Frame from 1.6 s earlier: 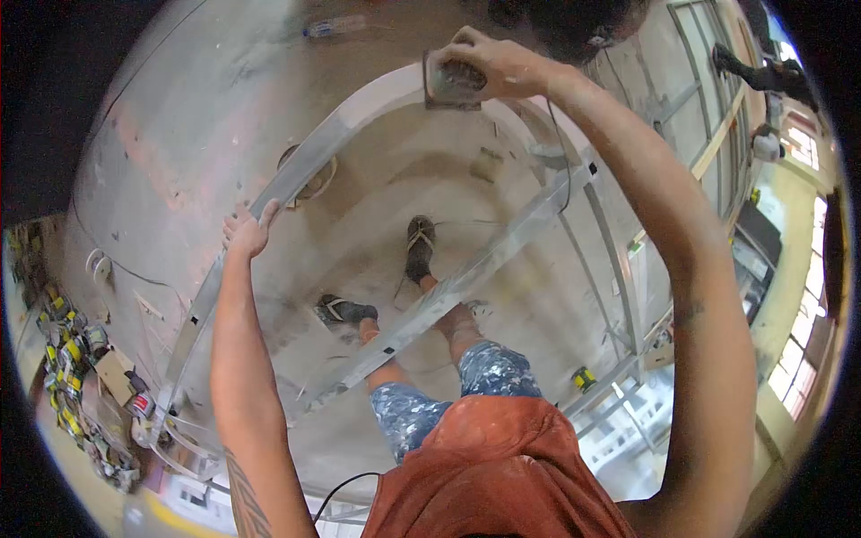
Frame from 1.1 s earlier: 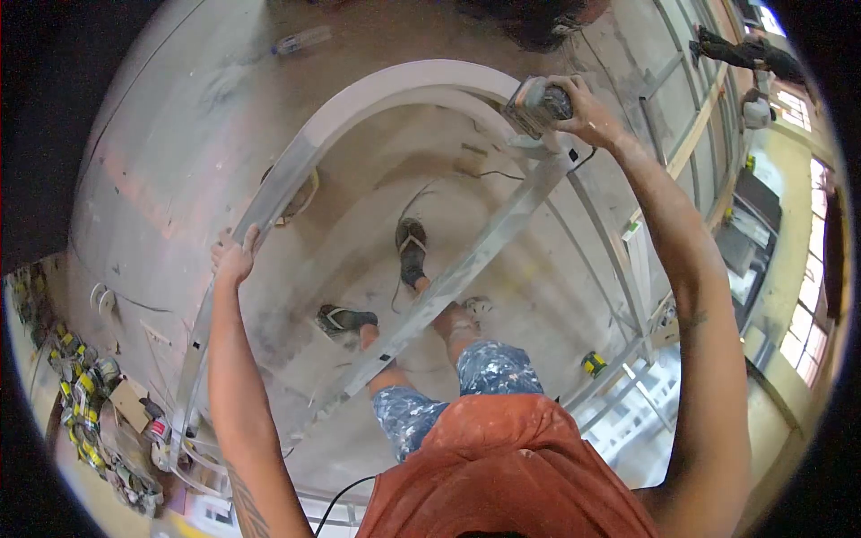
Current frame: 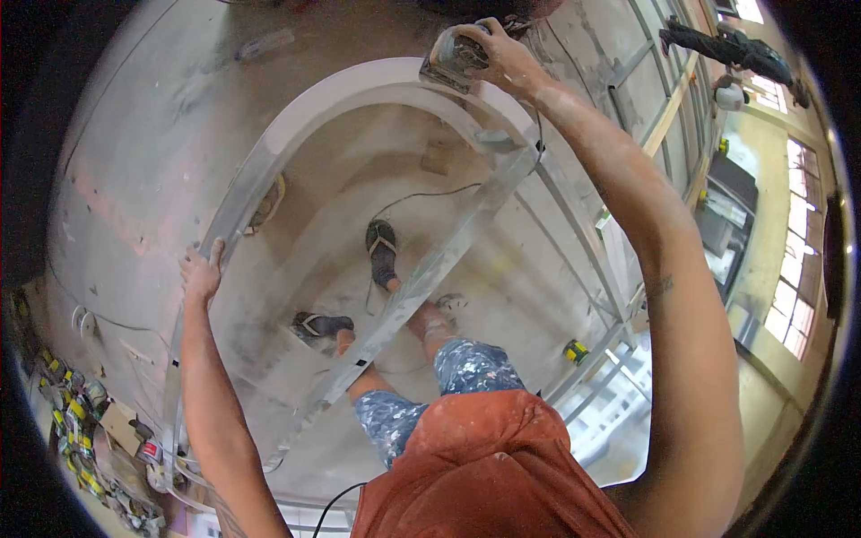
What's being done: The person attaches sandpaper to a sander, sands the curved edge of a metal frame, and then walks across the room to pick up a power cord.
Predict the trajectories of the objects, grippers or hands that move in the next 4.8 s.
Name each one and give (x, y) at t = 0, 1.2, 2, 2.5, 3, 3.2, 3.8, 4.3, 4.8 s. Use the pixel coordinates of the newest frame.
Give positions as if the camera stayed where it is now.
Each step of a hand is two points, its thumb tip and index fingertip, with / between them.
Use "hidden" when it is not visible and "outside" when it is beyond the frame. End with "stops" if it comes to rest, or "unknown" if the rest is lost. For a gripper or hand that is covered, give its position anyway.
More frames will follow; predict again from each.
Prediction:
electric palm sander: (455, 59) (466, 74) (524, 104) (538, 109) (543, 111) (548, 106) (550, 109) (549, 111) (468, 69)
power cord: (430, 194) (433, 181) (450, 170) (450, 173) (457, 169) (455, 173) (461, 171) (460, 172) (449, 184)
right hand: (470, 65)/(457, 28) (477, 81)/(473, 40) (532, 111)/(544, 77) (543, 114)/(558, 81) (547, 116)/(564, 87) (549, 110)/(567, 83) (549, 112)/(572, 87) (548, 113)/(572, 88) (475, 70)/(487, 38)

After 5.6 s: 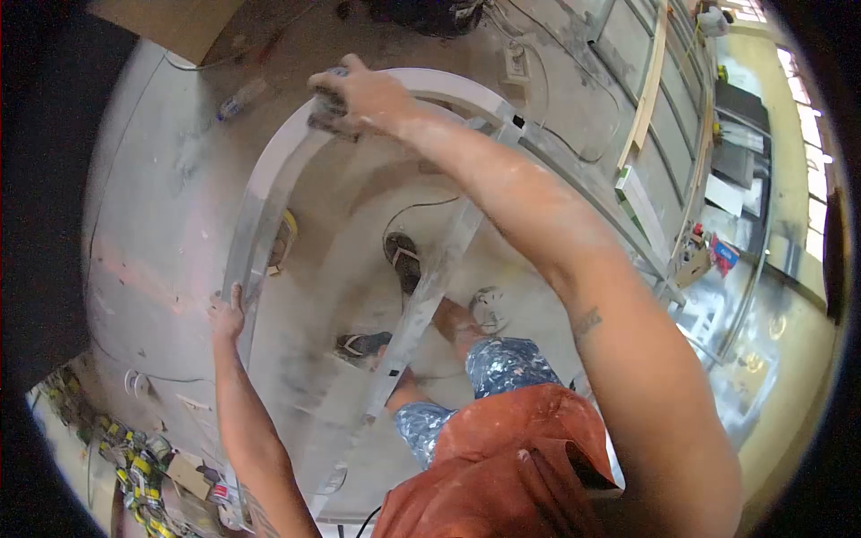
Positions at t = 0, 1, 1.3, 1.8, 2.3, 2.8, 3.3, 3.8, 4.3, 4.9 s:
electric palm sander: (334, 110) (547, 93) (538, 101) (533, 90) (540, 88) (531, 85) (419, 59) (288, 124) (222, 252) (370, 85)
power cord: (420, 204) hidden hidden hidden hidden (505, 190) (497, 162) (428, 185) (348, 256) (422, 229)
left hand: (237, 283)/(213, 288) (285, 226)/(256, 213) (286, 216)/(270, 177) (254, 214)/(253, 200) (266, 205)/(266, 184) (255, 229)/(250, 194) (292, 211)/(263, 178) (266, 290)/(231, 270) (263, 317)/(226, 297) (251, 304)/(235, 299)
right hand: (335, 118)/(312, 83) (543, 89)/(550, 69) (533, 96)/(537, 74) (529, 86)/(538, 65) (538, 85)/(542, 65) (532, 86)/(536, 63) (407, 55)/(395, 35) (262, 138)/(249, 129) (210, 271)/(196, 271) (367, 89)/(366, 52)

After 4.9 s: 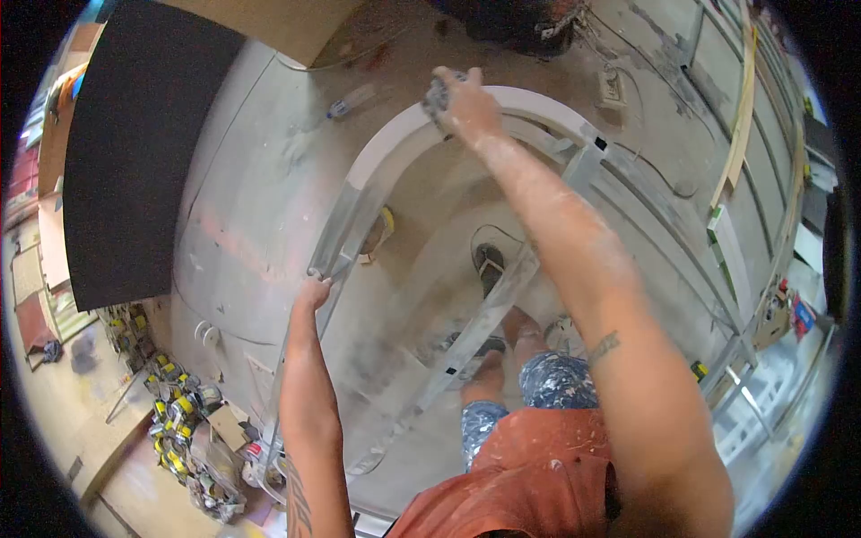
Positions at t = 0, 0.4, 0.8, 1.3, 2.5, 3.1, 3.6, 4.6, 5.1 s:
electric palm sander: (444, 98) (582, 112) (570, 111) (388, 127) (511, 502) (571, 446) (556, 440) outside outside
power cord: (484, 227) (502, 215) (489, 222) hidden (511, 326) (514, 365) (417, 402) outside outside
left hand: (331, 275)/(318, 269) (328, 263)/(322, 268) (328, 264)/(320, 274) (329, 270)/(318, 269) (444, 333)/(431, 312) (452, 422)/(444, 413) (387, 424)/(380, 419) outside outside
right hand: (441, 101)/(439, 70) (580, 105)/(602, 76) (569, 100)/(591, 74) (390, 130)/(380, 99) (501, 502)/(503, 493) (565, 448)/(575, 431) (558, 449)/(568, 430) outside outside

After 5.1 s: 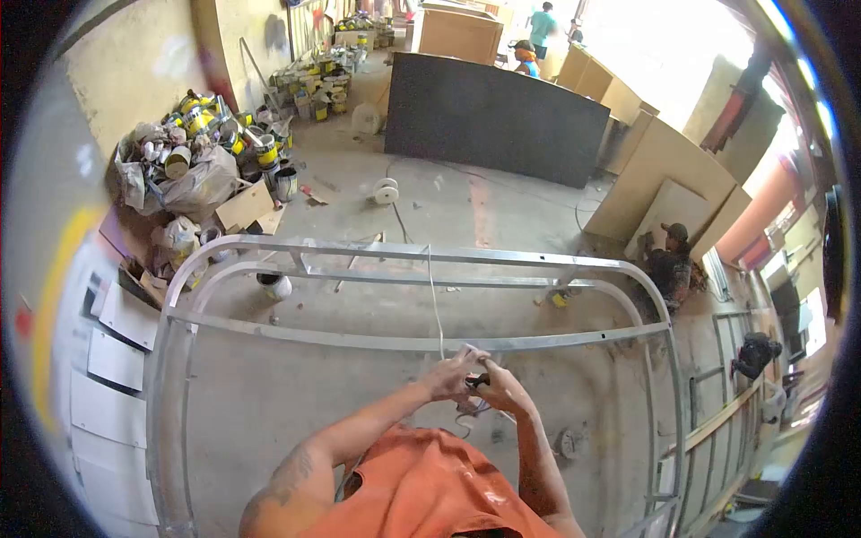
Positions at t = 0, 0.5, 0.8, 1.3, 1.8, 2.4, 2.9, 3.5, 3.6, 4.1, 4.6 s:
electric palm sander: (472, 391) (435, 330) (414, 293) (465, 212) (407, 134) (271, 118) (267, 151) (264, 165) (265, 168) (258, 166) (265, 164)
power cord: (440, 336) (476, 365) (485, 355) (527, 275) (513, 121) (350, 72) (312, 87) (293, 140) (291, 151) (272, 134) (256, 116)
round white extension reel: (569, 444) (569, 444) (569, 444) (505, 393) (515, 231) (382, 110) (307, 130) (291, 155) (295, 159) (292, 157) (263, 148)
left hand: (478, 390)/(487, 348) (462, 363)/(460, 360) (456, 310)/(457, 313) (485, 188)/(480, 193) (414, 88)/(418, 93) (296, 111)/(297, 112) (271, 122)/(269, 124) (261, 162)/(260, 167) (263, 167)/(262, 172) (246, 157)/(246, 160) (251, 148)/(251, 155)
right hand: (477, 384)/(479, 360) (478, 377)/(483, 369) (504, 394)/(508, 398) (597, 381)/(593, 382) (763, 256)/(769, 258) (468, 4)/(478, 4) (345, 56)/(349, 56) (308, 121)/(306, 125) (311, 132)/(312, 135) (288, 115)/(293, 118) (255, 91)/(256, 91)

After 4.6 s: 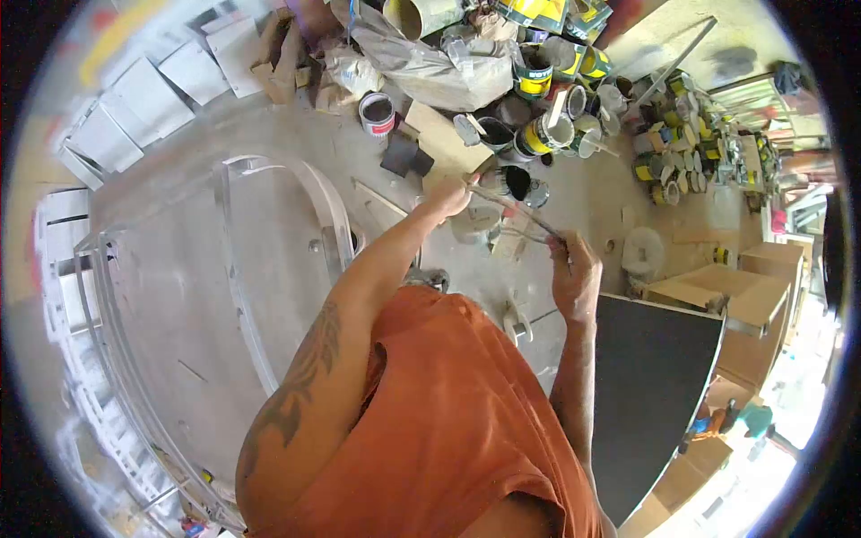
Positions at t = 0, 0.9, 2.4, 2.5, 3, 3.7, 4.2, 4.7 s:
electric palm sander: (447, 233) (467, 249) hidden hidden hidden hidden hidden hidden
power cord: (518, 208) (540, 315) hidden hidden hidden hidden hidden hidden
round white extension reel: (474, 222) (512, 246) hidden hidden hidden hidden hidden hidden
left hand: (470, 190)/(459, 192) (502, 305)/(501, 290) (430, 487)/(433, 472) (432, 450)/(435, 441) (473, 442)/(479, 430) (473, 505)/(472, 499) (485, 520)/(492, 515) outside
right hand: (554, 237)/(557, 238) (563, 322)/(565, 319) (414, 431)/(409, 424) (411, 439)/(407, 430) (363, 418)/(365, 416) (417, 501)/(414, 491) (421, 519)/(422, 514) outside

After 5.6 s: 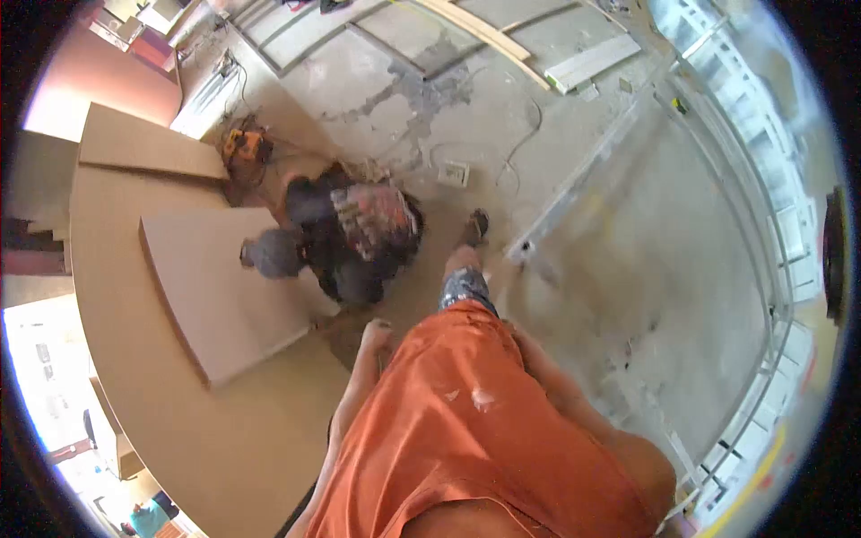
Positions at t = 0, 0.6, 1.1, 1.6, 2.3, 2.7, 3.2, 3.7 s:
left hand: (390, 327)/(388, 320) (442, 111)/(442, 108) (428, 19)/(428, 22) (359, 25)/(359, 24) (283, 20)/(283, 20) (241, 28)/(241, 30) (247, 34)/(242, 35) (284, 13)/(280, 17)
right hand: (499, 324)/(496, 329) (542, 120)/(544, 128) (510, 62)/(512, 71) (450, 13)/(451, 15) outside outside (239, 30)/(241, 31) (251, 24)/(254, 30)

